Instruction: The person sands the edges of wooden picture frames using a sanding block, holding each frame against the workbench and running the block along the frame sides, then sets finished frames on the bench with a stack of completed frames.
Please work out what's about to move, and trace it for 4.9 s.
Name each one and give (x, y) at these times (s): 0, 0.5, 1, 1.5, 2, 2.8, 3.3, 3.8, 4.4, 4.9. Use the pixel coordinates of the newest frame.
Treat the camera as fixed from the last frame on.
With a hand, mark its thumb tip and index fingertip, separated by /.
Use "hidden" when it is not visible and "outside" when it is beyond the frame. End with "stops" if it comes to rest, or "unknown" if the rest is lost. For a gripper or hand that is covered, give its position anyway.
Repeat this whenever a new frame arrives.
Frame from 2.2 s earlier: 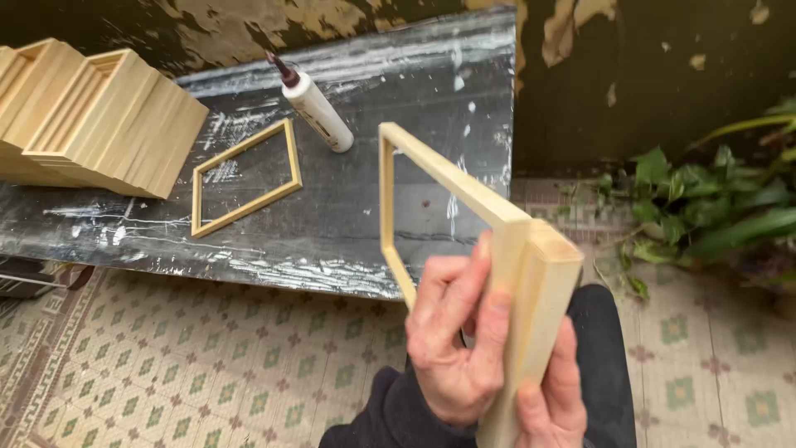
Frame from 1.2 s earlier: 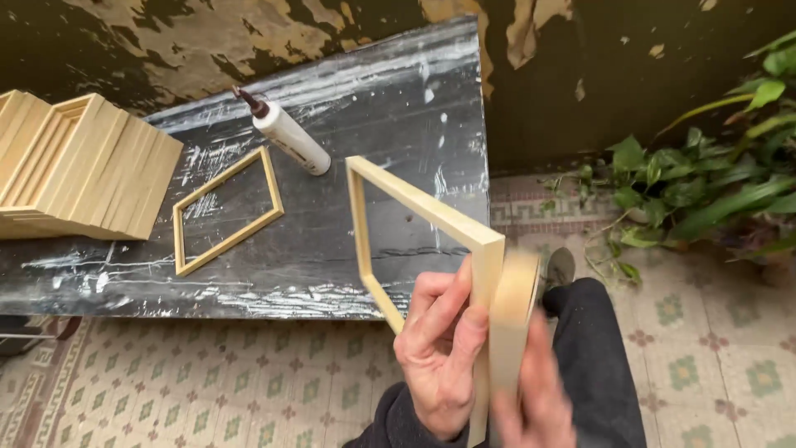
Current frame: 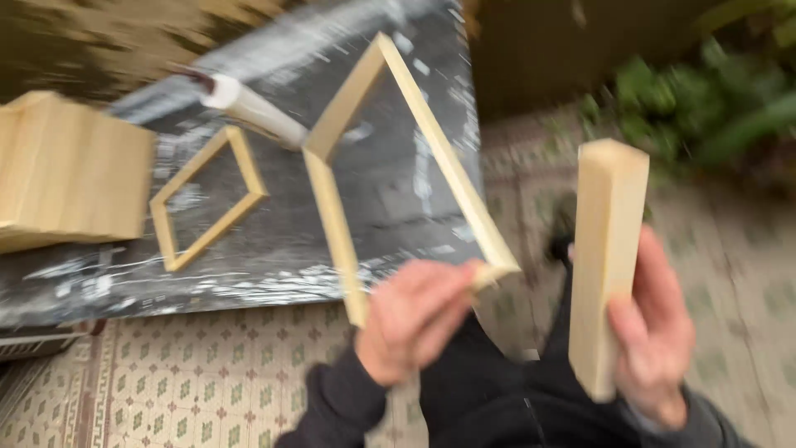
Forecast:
large wooden picture frame: (396, 193) (426, 214) (424, 241) (429, 226) (432, 227) (431, 214) (429, 214) (427, 211) (425, 206) (417, 210)
wooden sanding block: (607, 264) (562, 298) (509, 299) (514, 309) (499, 256) (494, 239) (494, 248) (499, 260) (508, 300) (477, 221)
left hand: (465, 303)/(469, 270) (468, 320)/(486, 299) (466, 316)/(484, 281) (472, 312)/(491, 278) (470, 315)/(488, 282) (481, 311)/(483, 282) (480, 308)/(483, 277) (480, 305)/(483, 272) (476, 308)/(480, 276) (472, 312)/(474, 282)
right hand: (613, 301)/(630, 229) (573, 311)/(582, 267) (519, 313)/(524, 272) (511, 310)/(515, 264) (499, 257)/(502, 223) (493, 252)/(502, 214) (498, 271)/(504, 233) (502, 284)/(510, 245) (502, 300)/(505, 260) (482, 242)/(490, 208)

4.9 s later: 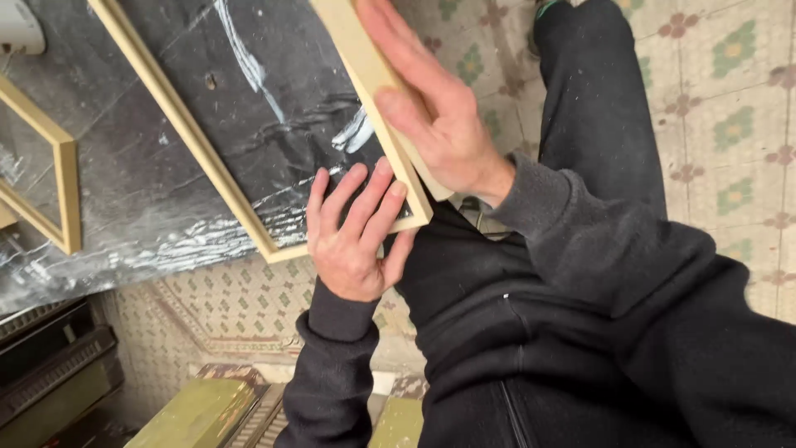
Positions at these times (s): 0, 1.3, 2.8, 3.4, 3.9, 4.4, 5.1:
large wooden picture frame: (267, 97) (285, 96) (277, 113) (281, 136) (268, 116) (154, 284) outside
wooden sanding block: (373, 81) outside (616, 183) (613, 182) (579, 192) (570, 163) (586, 142)
left hand: (415, 222)/(404, 184) (416, 239)/(411, 204) (388, 210)/(435, 173) (432, 221)/(430, 177) (396, 229)/(394, 201) (351, 381)/(296, 379) outside
right hand: (395, 118)/(391, 43) outside (621, 207)/(641, 143) (619, 204)/(637, 141) (586, 205)/(597, 141) (582, 176)/(587, 104) (605, 163)/(609, 92)

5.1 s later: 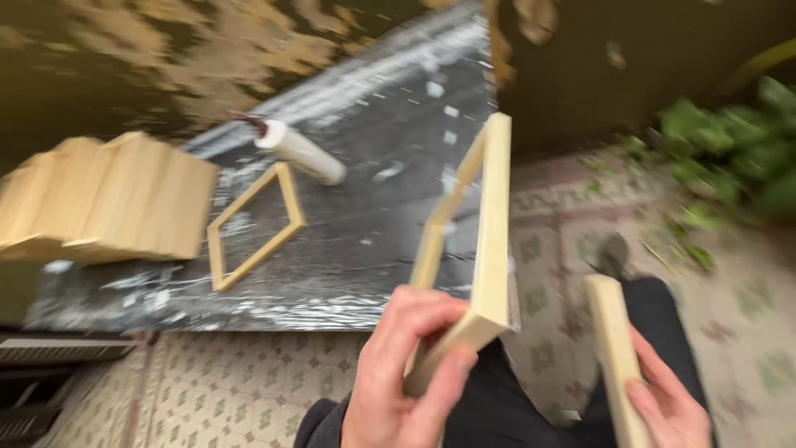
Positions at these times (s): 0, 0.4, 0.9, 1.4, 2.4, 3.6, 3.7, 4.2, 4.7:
large wooden picture frame: (463, 261) (490, 239) (453, 312) (415, 283) (456, 298) (465, 284) (474, 305) (476, 285) (454, 292)
wooden sanding block: (619, 367) (617, 321) (623, 338) (586, 350) (608, 348) (696, 256) (632, 365) (671, 305) (689, 273)
left hand: (466, 356)/(462, 311) (388, 346)/(393, 288) (449, 397)/(428, 343) (512, 378)/(483, 331) (523, 385)/(504, 349) (534, 385)/(514, 351) (531, 408)/(514, 374) (531, 395)/(509, 357) (527, 374)/(511, 342)
right hand: (632, 385)/(634, 341) (627, 348)/(626, 299) (666, 386)/(657, 309) (594, 427)/(639, 327) (601, 442)/(674, 346) (640, 440)/(752, 308) outside/(721, 349) (622, 441)/(704, 384) (606, 408)/(758, 341)

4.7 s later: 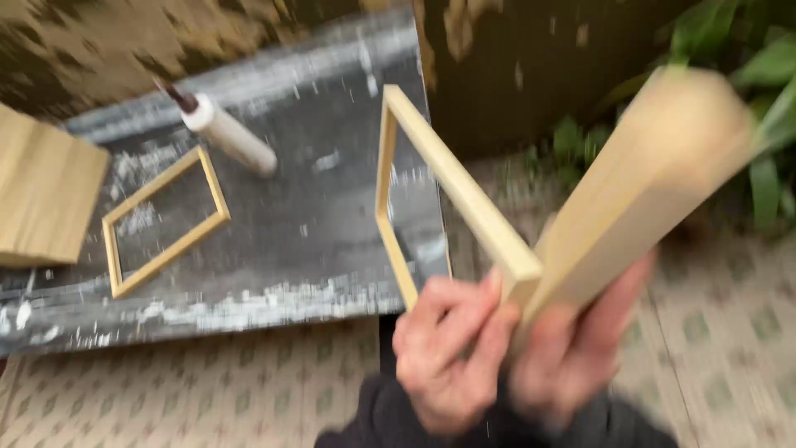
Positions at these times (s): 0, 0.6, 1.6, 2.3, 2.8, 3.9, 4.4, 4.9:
large wooden picture frame: (442, 243) (430, 241) (357, 138) (390, 248) (378, 253) (395, 249) (385, 247) (387, 249)
wooden sanding block: (637, 193) (635, 230) (594, 256) (524, 307) (487, 330) (469, 241) (460, 228) (467, 247)
left hand: (507, 306)/(497, 277) (468, 338)/(440, 302) (409, 299)/(413, 279) (294, 323)/(303, 319) (286, 316)/(296, 305) (463, 328)/(465, 282) (459, 321)/(458, 279) (459, 325)/(456, 276)
right hand: (585, 305)/(681, 237) (635, 257)/(697, 195) (600, 293)/(631, 233) (530, 310)/(538, 273) (494, 341)/(499, 303) (470, 243)/(476, 217) (459, 230)/(460, 212) (463, 247)/(473, 217)

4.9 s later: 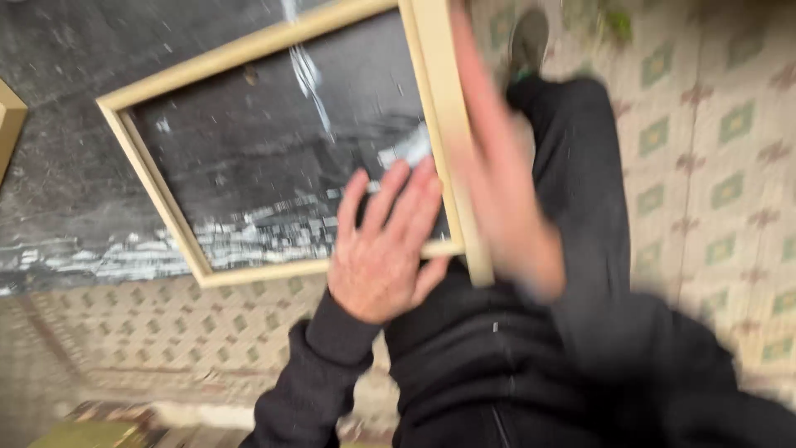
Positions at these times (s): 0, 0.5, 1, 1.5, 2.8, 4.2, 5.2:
large wooden picture frame: (296, 143) (277, 168) (299, 164) (288, 154) (299, 163) (317, 154) (311, 181)
wooden sanding block: (450, 131) (455, 270) (454, 107) (429, 54) (473, 233) outside (478, 88)
left hand: (443, 251)/(432, 179) (443, 259)/(419, 179) (448, 263)/(429, 185) (452, 266)/(437, 185) (451, 256)/(436, 175) (461, 255)/(430, 191) (443, 240)/(429, 204)
right hand: (442, 133)/(461, 50) (443, 248)/(467, 167) (436, 135)/(475, 41) (449, 32)/outside (462, 84)/outside (451, 64)/outside (432, 28)/outside

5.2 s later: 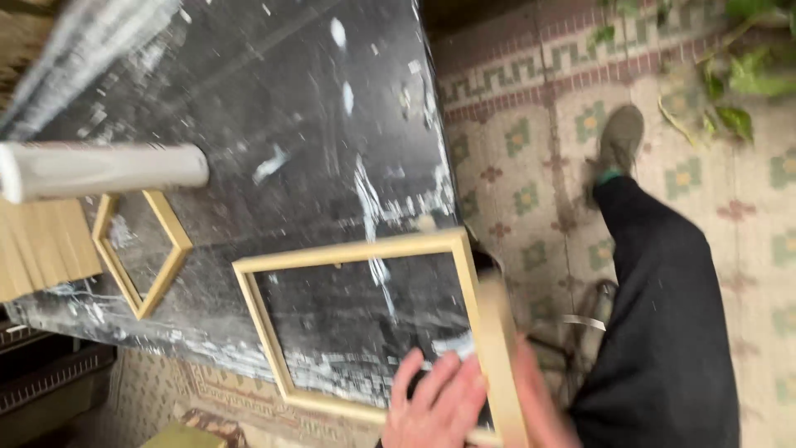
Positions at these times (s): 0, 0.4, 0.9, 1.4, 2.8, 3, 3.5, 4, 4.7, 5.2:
large wooden picture frame: (371, 333) (384, 332) (365, 299) (378, 320) (360, 309) (356, 310) (364, 314) (365, 300) (366, 302) (359, 295)
wooden sanding block: (501, 367) (528, 426) (493, 279) (511, 343) (524, 369) (513, 327) outside (513, 310) outside (639, 289)
left hand: (486, 410)/(475, 373) outside/(498, 376) (506, 427)/(488, 356) (502, 437)/(489, 367) (500, 443)/(481, 374) (500, 445)/(485, 377) (499, 441)/(481, 374) (498, 440)/(481, 374) (502, 446)/(483, 381) (495, 441)/(478, 357)
right hand: (468, 290)/(477, 208) (498, 347)/(503, 266) (503, 279)/(508, 212) (527, 425)/(547, 354) (509, 394)/(550, 317) (503, 355)/(531, 277) outside (489, 326)/(528, 243) outside (633, 322)/(678, 236)

